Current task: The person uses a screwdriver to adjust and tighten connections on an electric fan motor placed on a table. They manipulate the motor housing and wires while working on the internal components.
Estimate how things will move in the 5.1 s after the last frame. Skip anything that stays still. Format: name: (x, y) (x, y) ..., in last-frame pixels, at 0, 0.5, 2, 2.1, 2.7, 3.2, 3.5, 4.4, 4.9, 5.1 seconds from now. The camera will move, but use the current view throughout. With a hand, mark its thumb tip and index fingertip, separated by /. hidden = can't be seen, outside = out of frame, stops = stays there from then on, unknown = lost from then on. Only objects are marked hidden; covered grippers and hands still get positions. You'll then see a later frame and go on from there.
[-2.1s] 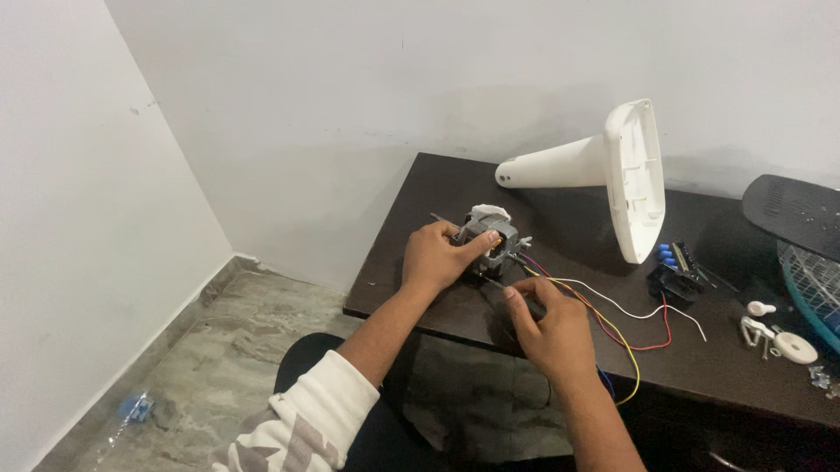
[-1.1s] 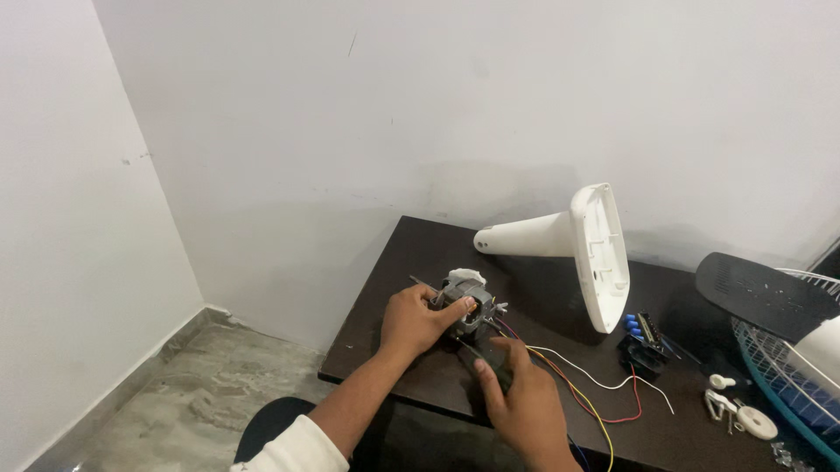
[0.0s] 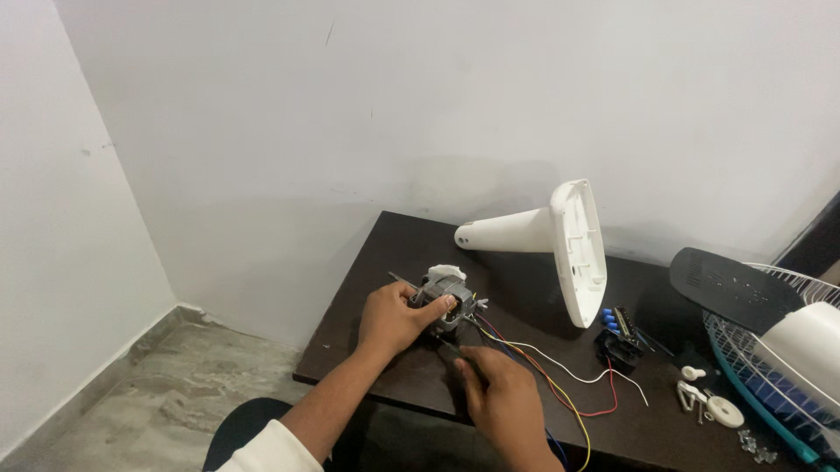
right hand: (458, 362)/(464, 352) (468, 358)/(468, 355) (477, 351)/(476, 357) (478, 354)/(477, 359) (477, 358)/(475, 356) (464, 367)/(465, 354) (469, 361)/(474, 358) (457, 376)/(458, 360) (473, 354)/(474, 357) (470, 358)/(476, 360)

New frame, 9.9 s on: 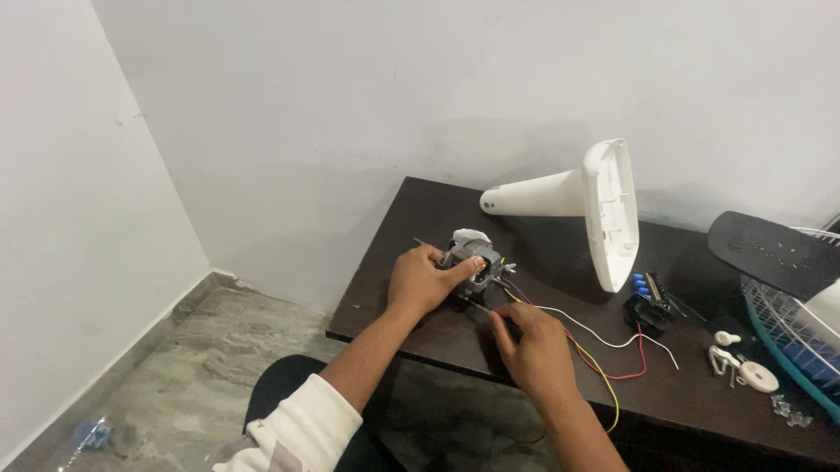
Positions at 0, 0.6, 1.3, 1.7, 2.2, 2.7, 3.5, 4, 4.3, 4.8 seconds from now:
right hand: (493, 318)/(501, 317) (490, 318)/(498, 312) (487, 313)/(492, 312) (499, 305)/(494, 333) (490, 324)/(501, 327) (493, 317)/(503, 323) (493, 314)/(500, 317) (490, 317)/(497, 315) (485, 325)/(495, 319) (504, 320)/(502, 320)

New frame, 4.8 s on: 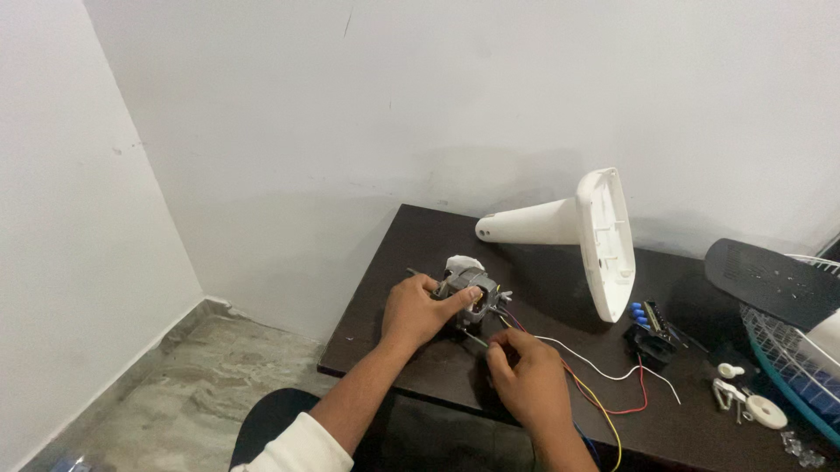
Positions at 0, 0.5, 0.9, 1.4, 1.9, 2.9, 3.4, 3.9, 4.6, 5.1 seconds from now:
left hand: (477, 298)/(441, 311) (478, 294)/(437, 299) (474, 293)/(440, 300) (475, 296)/(438, 299) (476, 297)/(437, 305) (482, 296)/(441, 295) (513, 270)/(483, 237) (504, 276)/(491, 269) (497, 273)/(491, 273) (494, 268)/(489, 267)
right hand: (497, 349)/(495, 349) (494, 344)/(498, 342) (486, 353)/(490, 343) (486, 342)/(494, 350) (480, 348)/(486, 344) (493, 343)/(497, 344) (492, 347)/(495, 347) (494, 346)/(497, 346) (489, 350)/(489, 339) (500, 354)/(502, 342)

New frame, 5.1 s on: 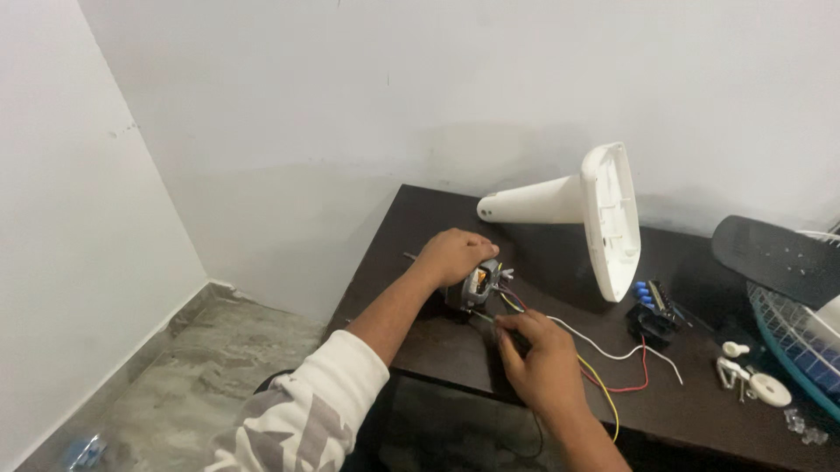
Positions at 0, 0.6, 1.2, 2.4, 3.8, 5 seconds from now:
right hand: (501, 334)/(503, 322) (510, 327)/(509, 323) (497, 331)/(505, 322) (517, 316)/(513, 318) (513, 320)/(507, 320) (507, 316)/(512, 323)

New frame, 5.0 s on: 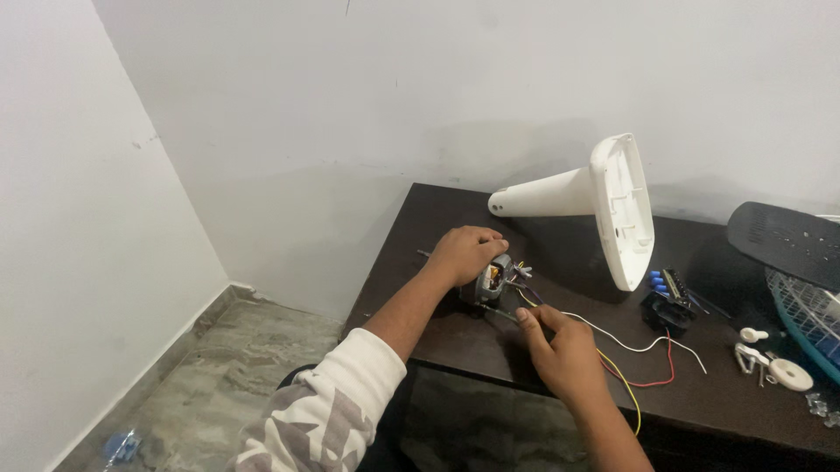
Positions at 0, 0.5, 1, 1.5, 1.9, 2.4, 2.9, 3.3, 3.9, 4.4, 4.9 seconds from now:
right hand: (522, 315)/(527, 321) (509, 326)/(515, 314) (514, 329)/(522, 320) (518, 330)/(518, 322) (518, 319)/(522, 327) (515, 329)/(520, 320) (519, 325)/(525, 324) (515, 334)/(516, 322) (507, 331)/(513, 317) (514, 326)/(524, 323) (511, 323)/(525, 323)

